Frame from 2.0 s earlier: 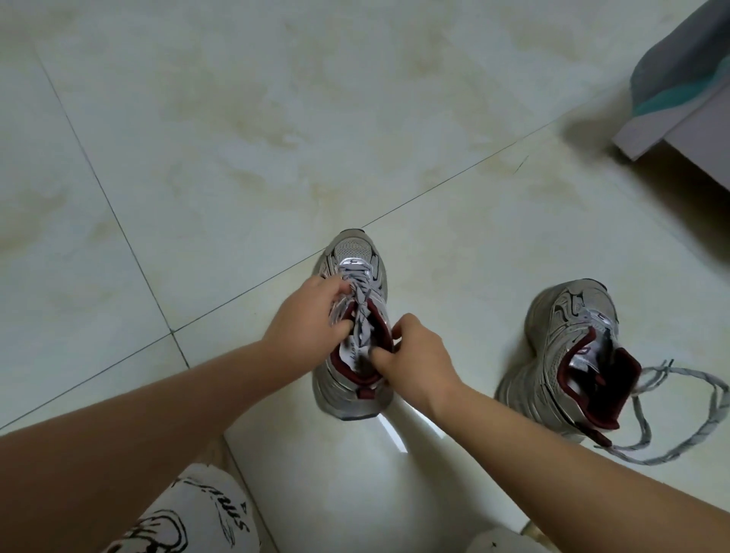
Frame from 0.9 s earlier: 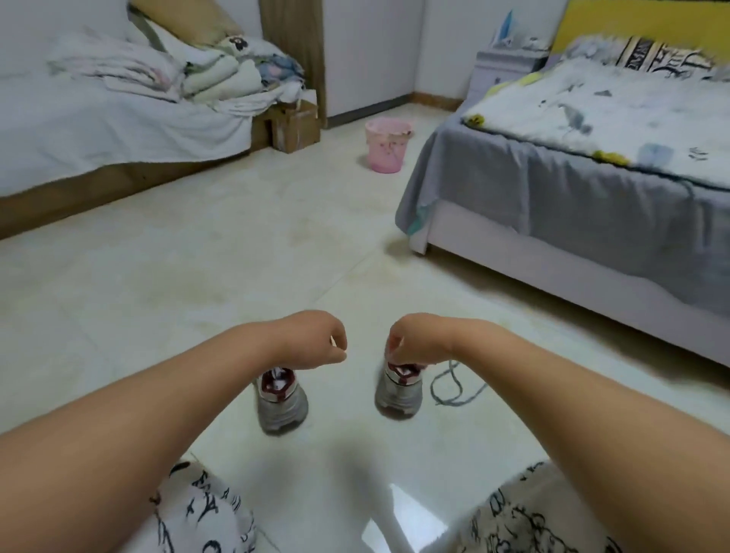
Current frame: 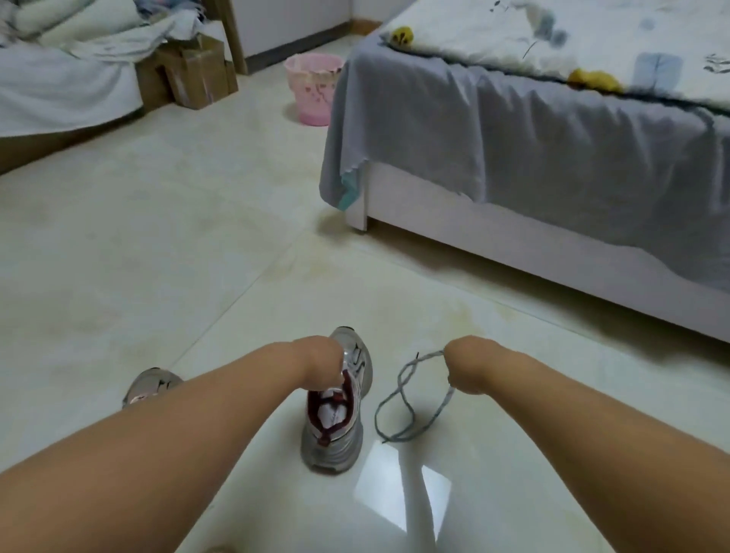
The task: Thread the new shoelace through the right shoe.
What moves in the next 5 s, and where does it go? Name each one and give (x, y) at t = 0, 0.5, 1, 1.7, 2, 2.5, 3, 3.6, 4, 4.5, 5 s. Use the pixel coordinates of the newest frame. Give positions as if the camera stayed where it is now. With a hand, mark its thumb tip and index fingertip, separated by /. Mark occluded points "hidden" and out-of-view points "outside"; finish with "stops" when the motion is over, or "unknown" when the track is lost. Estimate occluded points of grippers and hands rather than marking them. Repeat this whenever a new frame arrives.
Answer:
gray patterned shoelace: (411, 399) (413, 382) (354, 337) (336, 336) (337, 316) (277, 294) (301, 317) (303, 335) (298, 347) stops
left hand: (338, 371)/(330, 372) (318, 396)/(324, 383) (335, 364)/(332, 357) (270, 252)/(280, 251) (337, 275)/(334, 262) (280, 263)/(284, 273) (220, 281)/(242, 265) (295, 352)/(303, 356) (332, 364)/(323, 368) (331, 359)/(330, 365) (326, 363)/(325, 364)
right hand: (459, 369)/(457, 372) (390, 408)/(391, 395) (366, 330)/(364, 323) (376, 255)/(374, 274) (356, 262)/(352, 274) (339, 234)/(330, 253) (358, 239)/(349, 233) (348, 348)/(346, 358) (346, 363)/(346, 370) (348, 362)/(347, 359) (340, 371)/(338, 366)

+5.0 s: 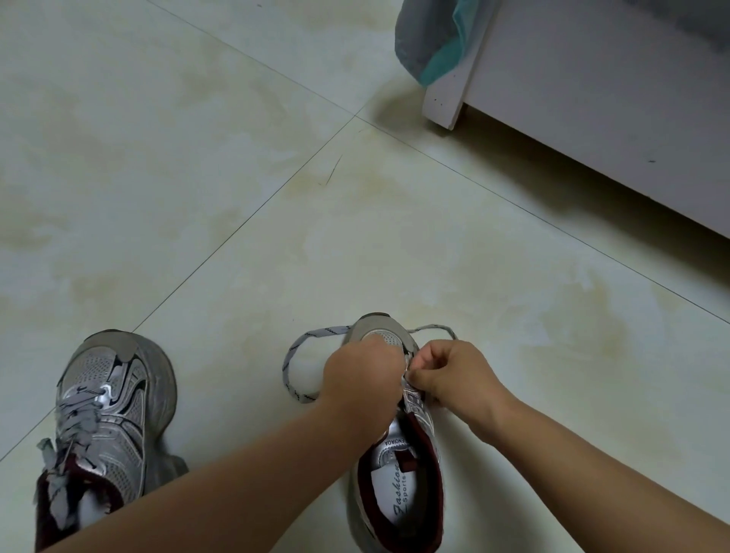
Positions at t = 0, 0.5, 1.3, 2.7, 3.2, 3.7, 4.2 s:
gray patterned shoelace: (340, 331) (342, 331) (350, 329) (356, 331) (360, 331) (353, 333) (454, 396)
left hand: (387, 363)/(385, 360) (390, 365)/(395, 360) (393, 366)/(390, 362) (378, 397)/(369, 412) (359, 356)/(354, 379) (388, 402)/(384, 347) (388, 407)/(375, 378)
right hand: (411, 379)/(413, 379) (404, 387)/(414, 373) (412, 374)/(404, 385) (433, 343)/(436, 371) (392, 349)/(369, 344) (414, 378)/(412, 423) outside

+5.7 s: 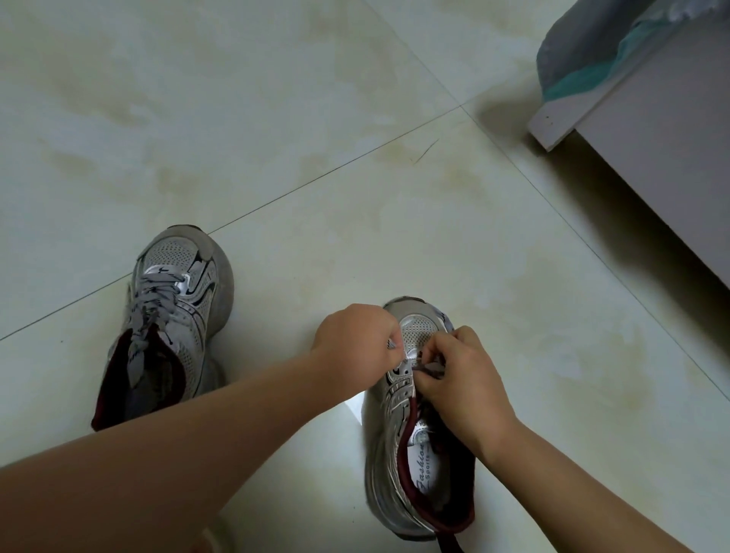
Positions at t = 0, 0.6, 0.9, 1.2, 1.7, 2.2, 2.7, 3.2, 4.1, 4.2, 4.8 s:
silver sneaker with maroon lining: (416, 416) (418, 418) (419, 416) (422, 419) (420, 419) (426, 420) (435, 422) (440, 423) (441, 424) (442, 425) (447, 430)
gray patterned shoelace: (417, 363) (428, 359) (449, 350) (436, 310) (424, 294) (413, 289) (492, 385) (431, 360) (457, 320) (486, 320) (530, 407)
left hand: (402, 339)/(402, 342) (388, 335)/(394, 351) (402, 352)/(399, 358) (410, 349)/(404, 353) (395, 365)/(388, 378) (397, 364)/(425, 328) (401, 370)/(423, 329) (390, 315)/(382, 321) (414, 297)/(410, 312) (449, 298)/(444, 311) (427, 364)/(463, 328)
right hand: (416, 370)/(421, 368) (418, 375)/(425, 359) (446, 375)/(467, 355) (423, 360)/(426, 360) (419, 410)/(419, 397) (424, 408)/(422, 395) (669, 361)/(690, 376) (438, 375)/(466, 379) (451, 381)/(450, 383) (454, 374)/(447, 373) (592, 420)/(630, 478)

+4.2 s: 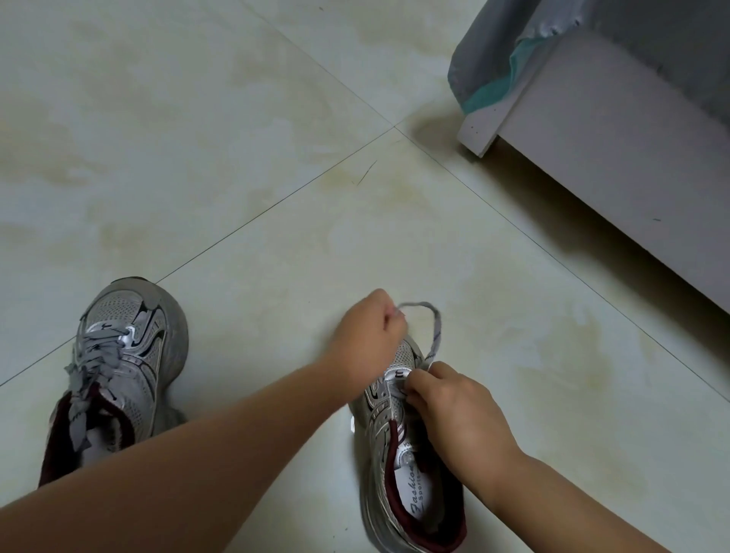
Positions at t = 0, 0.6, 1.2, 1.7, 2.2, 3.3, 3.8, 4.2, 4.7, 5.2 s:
silver sneaker with maroon lining: (405, 436) (409, 439) (415, 455) (415, 455) (415, 455) (413, 439) (409, 436) (406, 437) (403, 439) (415, 455)
gray patterned shoelace: (431, 325) (456, 404) (486, 380) (385, 327) (552, 498) (432, 427) (412, 404) (414, 404) (448, 438) (506, 405)
left hand: (395, 309)/(390, 323) (381, 377)/(412, 336) (514, 354)/(535, 343) (487, 107)/(508, 164) unknown
right hand: (408, 383)/(403, 382) (513, 407)/(544, 456) (514, 273)/(508, 306) (448, 373)/(446, 394) outside (418, 356)/(406, 354) (414, 356)/(414, 360) (403, 372)/(419, 358) (459, 434)/(475, 449) (489, 341)/(510, 379)

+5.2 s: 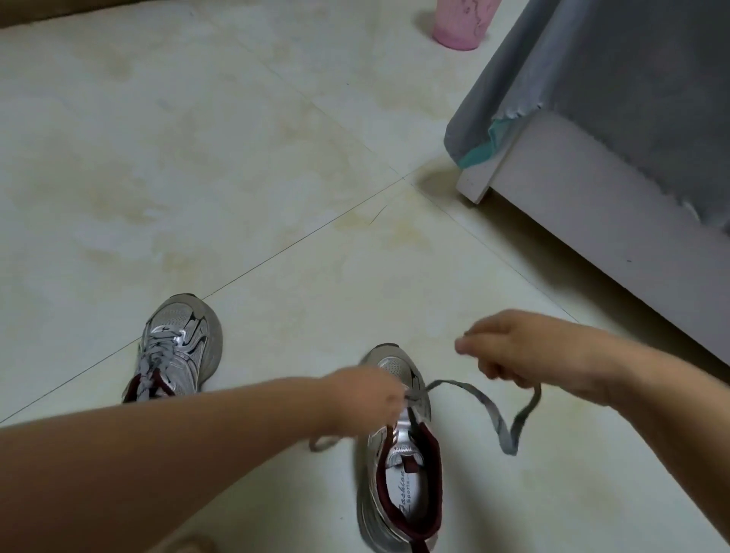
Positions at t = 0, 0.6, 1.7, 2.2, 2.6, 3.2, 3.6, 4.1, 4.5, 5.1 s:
gray patterned shoelace: (456, 390) (464, 369) (442, 365) (388, 382) (406, 397) (411, 395) (401, 393) (397, 392) (406, 393) (372, 378)
left hand: (393, 400)/(381, 415) (501, 91)/(516, 146) (501, 136)/(531, 159) (336, 244)/(333, 266) (275, 360)/(275, 362) (386, 393)/(395, 380) (404, 397)/(396, 398) (408, 397)/(402, 394) (393, 386)/(392, 387) (316, 263)/(321, 271)
right hand: (446, 342)/(461, 371) (585, 82)/(599, 84) (419, 311)/(418, 326) (514, 244)/(505, 275) (550, 277)/(541, 285) (430, 381)/(428, 396) (408, 388)/(412, 398) (401, 395)/(420, 397) (397, 403)/(414, 379) (406, 411)/(416, 391)

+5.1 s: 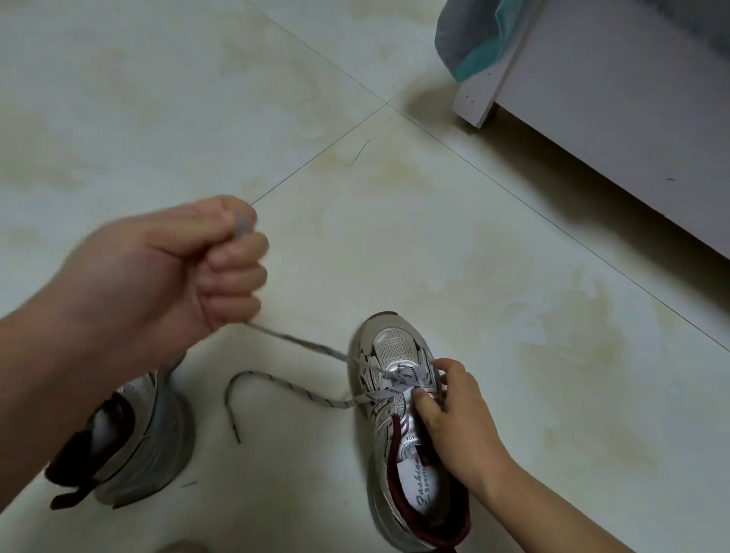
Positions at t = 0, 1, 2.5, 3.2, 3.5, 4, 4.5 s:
silver sneaker with maroon lining: (408, 430) (401, 438) (402, 437) (399, 438) (390, 437) (373, 434) (373, 422)
gray patterned shoelace: (359, 371) (404, 388) (421, 383) (418, 379) (407, 384) (379, 396) (362, 382)
left hand: (261, 218)/(270, 229) (398, 403)/(383, 392) (400, 379)/(387, 381) (403, 373)/(408, 372) (385, 376)/(390, 386) (358, 405)/(362, 404) (350, 413)/(331, 423)
right hand: (410, 386)/(419, 362) (430, 369)/(426, 360) (446, 381)/(447, 363) (432, 382)/(430, 371) (424, 393)/(423, 380) (372, 421)/(398, 406) (395, 394)/(402, 386)

